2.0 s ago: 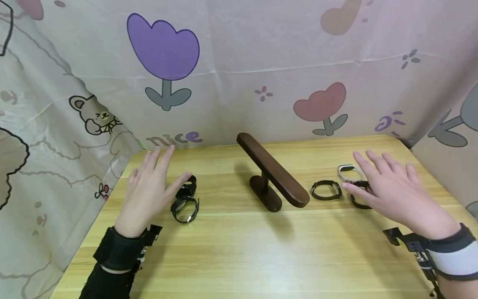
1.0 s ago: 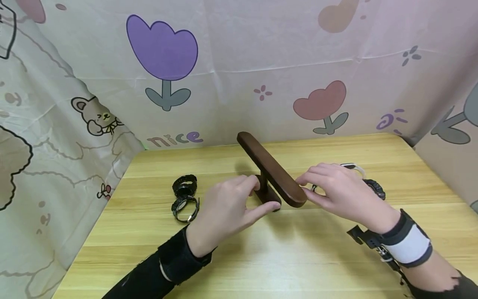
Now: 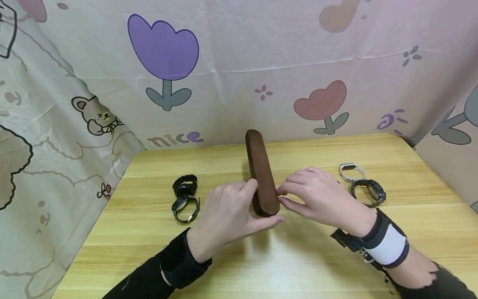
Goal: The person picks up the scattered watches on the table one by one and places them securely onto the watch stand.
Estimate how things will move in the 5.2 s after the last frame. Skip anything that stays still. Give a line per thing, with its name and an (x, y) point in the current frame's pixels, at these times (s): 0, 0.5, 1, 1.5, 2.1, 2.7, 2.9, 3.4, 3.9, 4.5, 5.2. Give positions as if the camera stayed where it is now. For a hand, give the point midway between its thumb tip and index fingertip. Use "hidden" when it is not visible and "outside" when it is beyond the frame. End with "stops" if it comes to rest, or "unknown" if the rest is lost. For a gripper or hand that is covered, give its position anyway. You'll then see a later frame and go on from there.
dark wooden T-bar watch stand: (261, 173) (259, 173) (256, 172) (251, 172) (247, 167) (249, 163) (249, 162) (252, 161) (254, 163) stops
left hand: (271, 214) (264, 214) (255, 213) (245, 209) (226, 199) (218, 182) (216, 176) (216, 166) stops
right hand: (284, 201) (286, 186) (277, 147) (268, 141) (277, 138) (289, 141) (293, 143) (301, 150) (307, 162) (312, 165) (311, 164)

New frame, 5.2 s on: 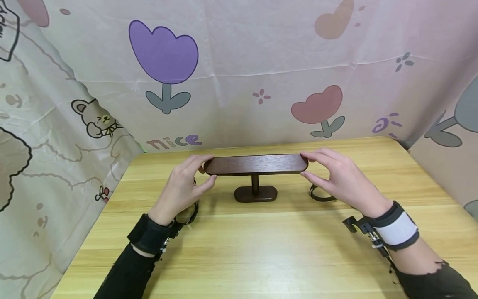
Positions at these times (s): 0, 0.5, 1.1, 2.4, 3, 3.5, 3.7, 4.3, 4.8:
slim black analog watch: (324, 192) (324, 192) (324, 192) (325, 191) (327, 190) (328, 195) (325, 197) (305, 208) (292, 208)
left hand: (215, 168) (214, 167) (229, 178) (254, 203) (257, 205) (261, 208) (263, 211) (282, 214) (290, 215)
right hand: (308, 166) (318, 168) (335, 184) (337, 192) (338, 192) (340, 197) (337, 199) (317, 210) (304, 211)

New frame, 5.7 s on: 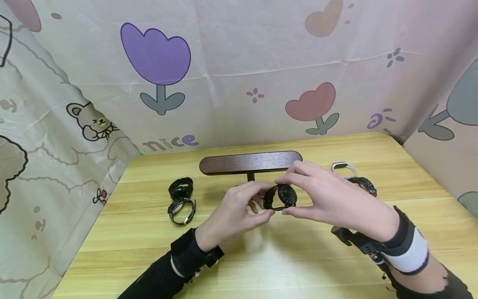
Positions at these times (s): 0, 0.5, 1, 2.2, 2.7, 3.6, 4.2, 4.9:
slim black analog watch: (281, 197) (280, 192) (280, 194) (278, 192) (287, 184) (305, 167) (314, 159) (304, 157)
left hand: (277, 203) (276, 201) (277, 202) (282, 203) (271, 196) (220, 168) (215, 168) (216, 168)
right hand: (284, 200) (281, 195) (284, 197) (280, 194) (288, 186) (308, 168) (317, 160) (308, 156)

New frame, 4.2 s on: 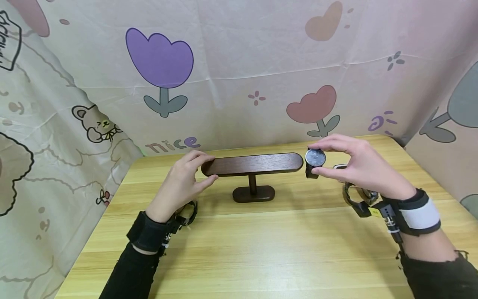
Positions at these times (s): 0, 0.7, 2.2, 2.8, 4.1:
slim black analog watch: (314, 160) (304, 158) (284, 162) (274, 163) (257, 164)
right hand: (318, 161) (308, 158) (286, 163) (275, 165) (257, 167)

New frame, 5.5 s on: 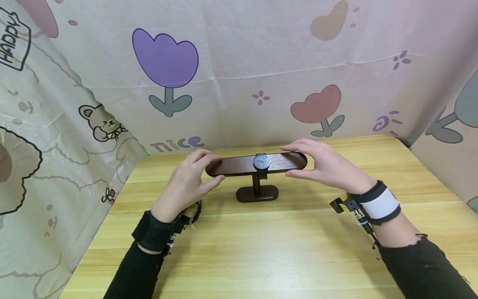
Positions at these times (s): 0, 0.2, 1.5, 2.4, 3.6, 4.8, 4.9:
chunky black digital sports watch: (366, 193) (366, 193) (366, 193) (366, 193) (367, 192) (346, 196) (344, 197)
left hand: (224, 170) (227, 171) (264, 199) (276, 211) (278, 215) (276, 210) (277, 210)
right hand: (289, 163) (296, 164) (364, 180) (374, 192) (370, 194) (347, 198) (346, 200)

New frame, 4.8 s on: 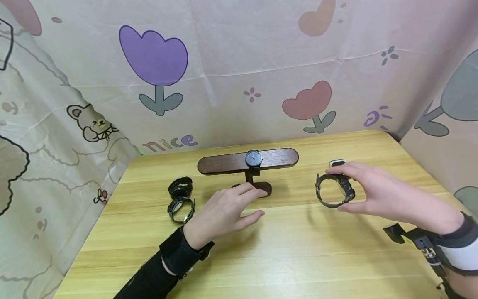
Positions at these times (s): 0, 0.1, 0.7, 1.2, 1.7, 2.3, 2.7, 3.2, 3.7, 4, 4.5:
chunky black digital sports watch: (335, 190) (334, 191) (311, 193) (286, 194) (275, 192) (269, 187) (265, 185) (266, 187) (276, 183) (282, 175) (294, 165)
left hand: (268, 206) (269, 206) (270, 204) (269, 201) (266, 201) (259, 193) (258, 189) (258, 189) (257, 186) (251, 182) (234, 172)
right hand: (338, 193) (336, 194) (313, 196) (288, 195) (278, 194) (270, 189) (265, 189) (263, 192) (275, 186) (281, 180) (293, 170)

